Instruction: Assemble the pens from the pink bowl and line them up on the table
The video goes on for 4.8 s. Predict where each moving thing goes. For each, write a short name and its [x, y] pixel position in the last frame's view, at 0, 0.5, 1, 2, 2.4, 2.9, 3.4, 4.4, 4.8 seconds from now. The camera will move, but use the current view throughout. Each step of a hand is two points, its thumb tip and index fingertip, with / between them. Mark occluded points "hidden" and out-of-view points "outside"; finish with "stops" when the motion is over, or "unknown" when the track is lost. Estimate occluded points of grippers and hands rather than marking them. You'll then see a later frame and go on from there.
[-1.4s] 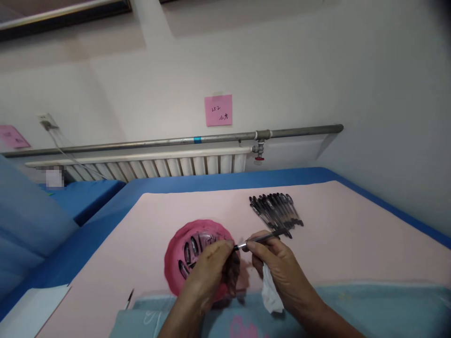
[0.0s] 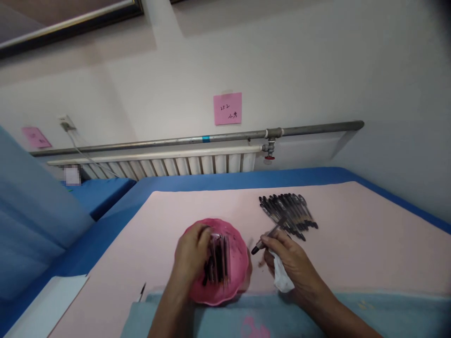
clear pen with black grip: [268, 237] [266, 239] [264, 239] [234, 261] [235, 259] [237, 256] [235, 256] [237, 251] [238, 254]
white tissue: [282, 276] [278, 282] [277, 285] [270, 325] [271, 325] [270, 321] [270, 322] [266, 315] [266, 317]
black pen end plug: [254, 251] [252, 256] [251, 258] [256, 301] [257, 300] [257, 291] hidden hidden hidden
left hand: [211, 229]/[216, 232] [218, 233]/[224, 236] [219, 235]/[223, 241] [219, 226]/[217, 225] [223, 229]/[222, 228] [224, 228]/[222, 230] [223, 226]/[219, 228] [217, 223]/[214, 226] [219, 225]/[216, 228]
right hand: [259, 235]/[266, 243] [257, 238]/[262, 246] [255, 240]/[259, 248] [239, 276]/[239, 284] [238, 275]/[240, 283] [243, 265]/[241, 273] [240, 269]/[236, 271] [245, 260]/[244, 272] [246, 260]/[245, 272]

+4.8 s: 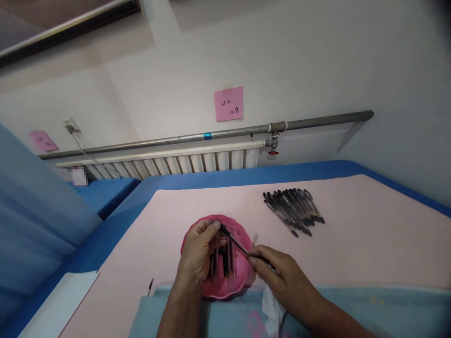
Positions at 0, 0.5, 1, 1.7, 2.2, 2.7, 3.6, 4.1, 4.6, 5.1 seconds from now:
clear pen with black grip: [243, 250] [243, 251] [247, 243] [241, 247] [240, 247] [248, 240] [270, 225] [280, 218] stops
white tissue: [272, 312] [273, 312] [275, 304] [274, 302] [274, 304] [275, 294] [279, 284] [281, 279] [281, 281] [282, 303]
clear and black pen cap: hidden hidden hidden [203, 218] [208, 220] [226, 219] [255, 210] [270, 205] [270, 205] hidden
left hand: [222, 221]/[220, 225] [219, 222]/[217, 226] [209, 239]/[207, 239] [202, 216]/[202, 218] [207, 218]/[206, 220] [226, 225]/[228, 227] [215, 239]/[214, 240] [218, 256]/[217, 254] unknown
right hand: [251, 256]/[250, 268] [249, 260]/[250, 267] [253, 252]/[253, 258] [250, 257]/[247, 266] [251, 256]/[248, 265] [257, 248]/[254, 257] unknown

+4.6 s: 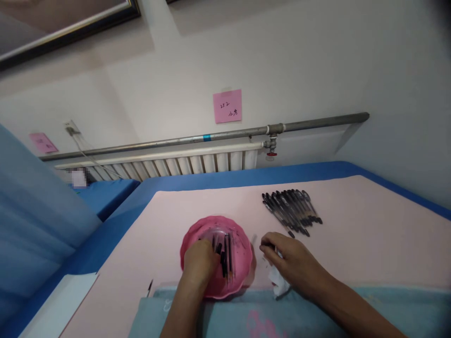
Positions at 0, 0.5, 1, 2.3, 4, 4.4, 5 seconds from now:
clear pen barrel: hidden [237, 244] [250, 240] [239, 256] [255, 239] [254, 239] [267, 232]
white tissue: [278, 281] [279, 303] [278, 303] [271, 311] [278, 302] [277, 301] [279, 292]
black ink refill: hidden [232, 233] [225, 225] [204, 219] [255, 233] [254, 233] hidden
right hand: [264, 245]/[264, 254] [253, 255]/[252, 259] [252, 258]/[251, 262] [248, 267]/[244, 271] [252, 253]/[257, 256] [252, 253]/[256, 257] [256, 246]/[257, 245]

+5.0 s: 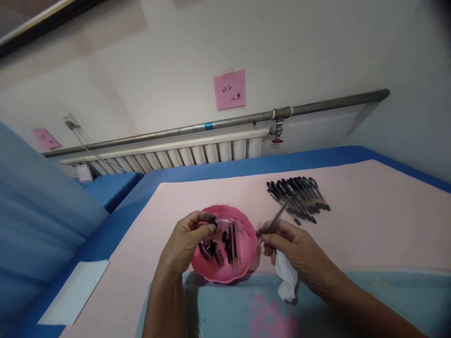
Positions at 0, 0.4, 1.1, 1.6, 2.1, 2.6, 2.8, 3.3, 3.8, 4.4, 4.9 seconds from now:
clear pen barrel: [273, 220] [286, 221] [293, 223] [280, 225] [282, 227] [281, 226] [280, 225] [280, 225] [279, 224] [264, 229] [260, 232]
white tissue: [286, 278] [300, 282] [295, 285] [299, 275] [295, 279] [295, 277] [297, 273] [297, 269] [301, 273] [290, 286] [282, 289]
black pen end plug: [213, 223] [244, 233] [253, 234] [253, 231] [253, 234] [252, 235] [254, 234] [255, 233] [262, 244] [271, 257] [268, 260]
left hand: [217, 225]/[214, 220] [245, 231]/[237, 227] [256, 235]/[247, 231] [256, 234]/[252, 234] [250, 222]/[252, 243] [252, 222]/[255, 244] [260, 230]/[253, 239] [258, 229]/[254, 243] [260, 235]/[254, 248] [206, 225]/[209, 229] unknown
right hand: [262, 233]/[262, 233] [270, 228]/[274, 223] [268, 232]/[271, 225] [266, 227]/[272, 226] [264, 229]/[270, 227] [265, 228]/[271, 227] [265, 227]/[270, 226] [264, 226]/[270, 228] [266, 228]/[270, 229] [258, 231]/[262, 242] [256, 238]/[258, 247]

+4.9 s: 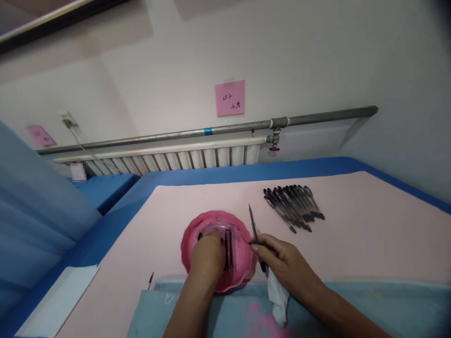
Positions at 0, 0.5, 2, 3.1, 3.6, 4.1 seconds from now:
clear pen barrel: [256, 238] [258, 239] [247, 257] [255, 242] stops
white tissue: [278, 299] [279, 299] [278, 314] [280, 303] stops
black pen end plug: [264, 268] [264, 268] [264, 292] [267, 272] stops
black rubber pen grip: hidden hidden [234, 231] [245, 220] stops
right hand: [253, 245]/[254, 254] [253, 246]/[253, 254] [245, 262]/[256, 277] [252, 246]/[262, 260] stops

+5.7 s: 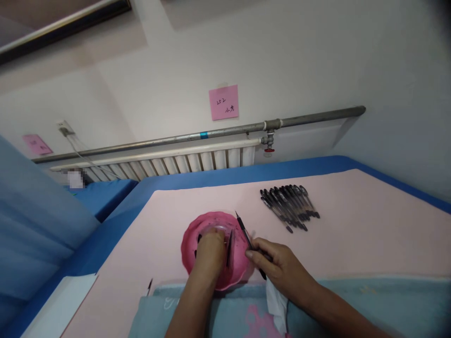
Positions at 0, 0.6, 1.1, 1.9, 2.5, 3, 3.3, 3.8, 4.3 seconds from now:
clear pen barrel: [251, 245] [241, 257] [242, 258] [243, 256] [243, 257] [242, 259] [242, 258] [249, 246] [248, 247]
white tissue: [276, 306] [276, 314] [276, 314] [273, 311] [273, 311] [273, 313] [274, 316] [281, 310] [279, 310]
black rubber pen grip: [241, 223] [229, 237] [230, 237] [230, 236] [230, 235] [229, 238] [230, 238] [237, 227] [236, 227]
right hand: [248, 250]/[258, 262] [241, 268]/[251, 279] [241, 267]/[251, 279] [243, 259]/[254, 277] [242, 259]/[253, 277] [241, 261]/[253, 280] [242, 261]/[253, 280] [248, 248]/[255, 266] [246, 251]/[256, 268]

